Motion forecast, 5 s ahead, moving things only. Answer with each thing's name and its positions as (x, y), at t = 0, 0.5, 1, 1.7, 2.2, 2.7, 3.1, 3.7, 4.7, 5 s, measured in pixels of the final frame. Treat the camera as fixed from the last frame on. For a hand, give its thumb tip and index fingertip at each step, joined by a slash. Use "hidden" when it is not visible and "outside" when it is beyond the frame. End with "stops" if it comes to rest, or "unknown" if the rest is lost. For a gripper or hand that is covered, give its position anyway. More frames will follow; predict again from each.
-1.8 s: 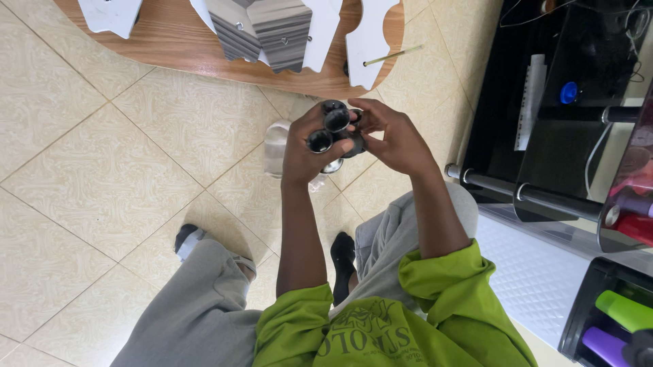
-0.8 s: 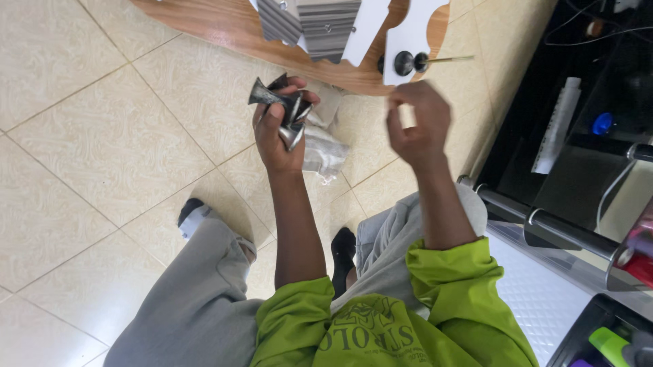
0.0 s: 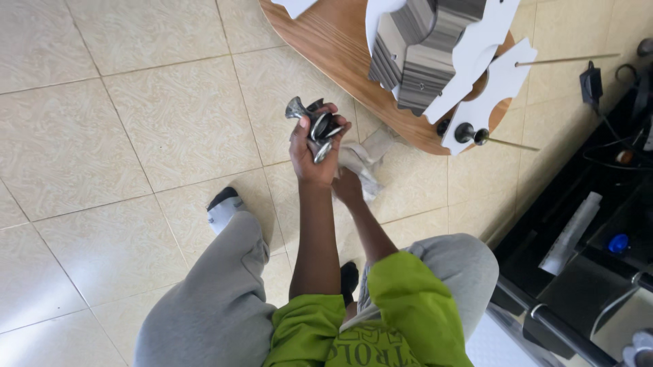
flared metal spacer: (316, 121) (346, 141) (378, 155) (307, 30) outside outside outside outside stops
flared metal spacer: (319, 128) (351, 149) (380, 162) outside outside outside outside (382, 80) (434, 120) outside
flared metal spacer: (321, 141) (349, 159) (373, 168) (283, 39) outside outside outside (357, 97) (402, 128) outside
beige cloth: (362, 163) (395, 171) (413, 178) (363, 137) (346, 187) (389, 178) (397, 180) (405, 117) (444, 151) (411, 123)
left hand: (301, 122)/(324, 110) (357, 152)/(362, 131) (397, 165)/(399, 151) (328, 27)/outside outside outside outside (392, 99)/(401, 78) (435, 140)/(454, 79) outside
right hand: (333, 175)/(341, 175) (425, 154)/(399, 148) (394, 186)/(387, 174) (388, 167)/(381, 167) (355, 197)/(356, 206) (399, 192)/(387, 210) (449, 168)/(420, 163) (374, 130)/(372, 121) (448, 128)/(415, 132) (362, 144)/(376, 144)

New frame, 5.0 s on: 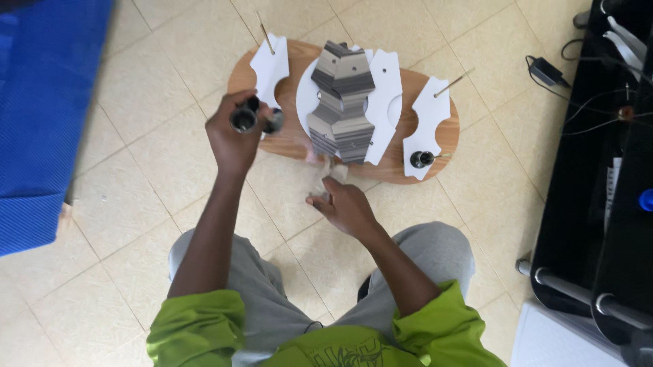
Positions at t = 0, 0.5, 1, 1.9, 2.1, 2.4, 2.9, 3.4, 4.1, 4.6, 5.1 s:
flared metal spacer: (264, 115) (248, 13) (259, 24) (269, 50) stops
flared metal spacer: (243, 120) (238, 4) (248, 18) (302, 154) (303, 155) (307, 165) (267, 159) (347, 149) (467, 74) (434, 91) (434, 91)
beige cloth: (326, 173) (299, 226) (298, 212) (328, 177) (319, 174) (305, 193) (305, 208) (310, 223) stops
left hand: (269, 113)/(253, 98) (251, 10)/outside (258, 24)/(251, 3) (296, 146)/(299, 146) (301, 150)/(303, 152) (309, 166)/(304, 157) (279, 158)/(270, 147) (334, 174)/(323, 143) (323, 196)/(320, 176) (325, 187)/(321, 168) (327, 176)/(320, 158)
right hand: (309, 198)/(325, 194) (291, 254)/(299, 237) (292, 245)/(299, 229) (336, 163)/(323, 168) (307, 184)/(311, 170) (322, 170)/(312, 179) (293, 213)/(303, 226) (340, 157)/(352, 140) (460, 79)/(479, 55) (377, 101)/(391, 89) (334, 108)/(357, 90)

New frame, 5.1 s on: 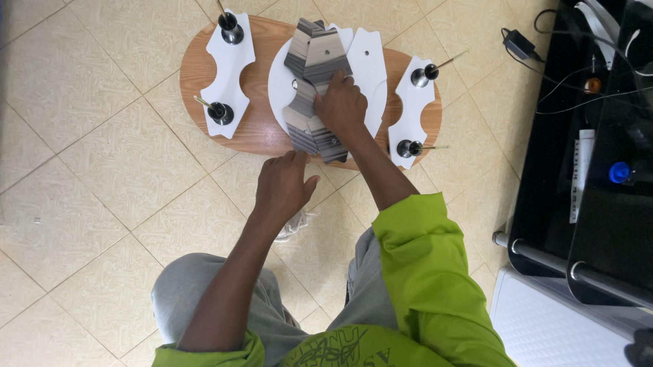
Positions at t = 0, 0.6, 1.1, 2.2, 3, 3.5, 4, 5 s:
grey striped notched panel: (328, 90) (474, 86) (471, 93) (451, 105) (423, 109) stops
grey striped notched panel: (302, 87) (302, 87) (302, 87) (302, 87) (302, 87) (302, 84) (309, 88) (205, 59)
left hand: (316, 180)/(307, 161) (294, 192)/(283, 172) (305, 195)/(295, 174) (310, 198)/(302, 175) (314, 198)/(304, 176) (299, 166)/(284, 148) (177, 106)/(189, 92) (170, 101)/(202, 89)
right hand: (313, 98)/(339, 76) (462, 80)/(495, 68) (458, 91)/(495, 78) (456, 115)/(474, 79) (464, 105)/(481, 85) (295, 101)/(322, 81) (315, 86)/(331, 91) (226, 28)/(237, 47)

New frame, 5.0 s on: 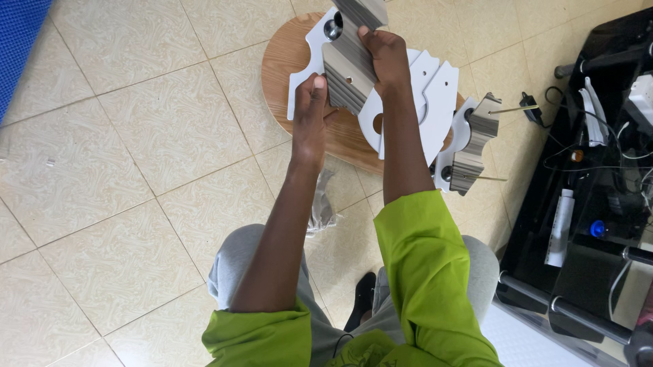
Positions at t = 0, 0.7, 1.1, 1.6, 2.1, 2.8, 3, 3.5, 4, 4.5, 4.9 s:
grey striped notched panel: (352, 51) (340, 54) (338, 54) (338, 56) (327, 60) (330, 50) (331, 56) (333, 59) (330, 68) stops
white notched panel: (418, 87) (418, 87) (418, 87) (418, 87) (418, 87) (418, 87) (418, 87) (418, 87) (418, 87) (405, 107) (382, 84)
left hand: (316, 81)/(321, 75) (303, 80)/(308, 76) (308, 82)/(311, 79) (309, 83)/(307, 80) (317, 89)/(303, 78) (328, 85)/(319, 78) (335, 93)/(316, 81) (340, 100)/(320, 77) (367, 140)/(343, 130) (376, 149)/(362, 147) (359, 129)/(359, 129)
right hand: (362, 28)/(359, 47) (347, 34)/(348, 57) (347, 37)/(340, 53) (345, 39)/(341, 60) (331, 72)/(333, 71) (313, 92)/(321, 65) (331, 113)/(341, 80) (401, 154)/(425, 123) (395, 154)/(435, 122) (395, 161)/(424, 123) (424, 142)/(454, 105)

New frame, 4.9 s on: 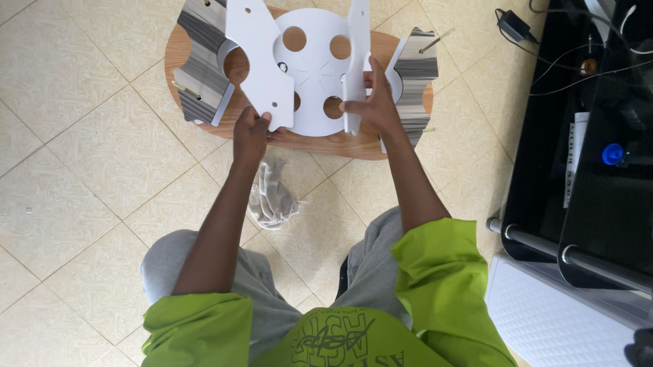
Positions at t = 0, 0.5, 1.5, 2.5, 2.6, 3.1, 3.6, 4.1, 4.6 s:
white notched panel: (261, 61) (265, 62) (273, 71) (289, 68) (288, 68) (288, 67) (285, 64) (286, 60) (286, 83)
white notched panel: (356, 63) (349, 66) (341, 67) (338, 67) (337, 66) (337, 67) (332, 69) (331, 70) (328, 77)
left hand: (266, 113)/(270, 114) (264, 116)/(266, 119) (266, 124)/(269, 127) (296, 139)/(275, 118) stops
right hand: (341, 109)/(372, 57) (331, 119)/(361, 67) (326, 122)/(349, 74) (322, 124)/(343, 78) (323, 123)/(343, 78) (322, 124)/(343, 78) (323, 130)/(340, 84) (325, 133)/(339, 86) (319, 131)/(331, 88)

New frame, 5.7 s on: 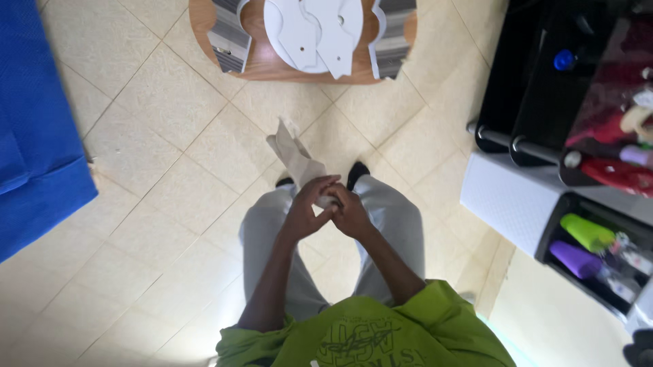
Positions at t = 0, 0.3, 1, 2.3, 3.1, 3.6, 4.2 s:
beige cloth: (301, 163) (382, 317) outside outside outside outside outside
left hand: (333, 209)/(333, 179) outside/(382, 360) outside outside outside outside outside
right hand: (328, 203)/(327, 193) outside/(385, 366) outside outside outside outside outside

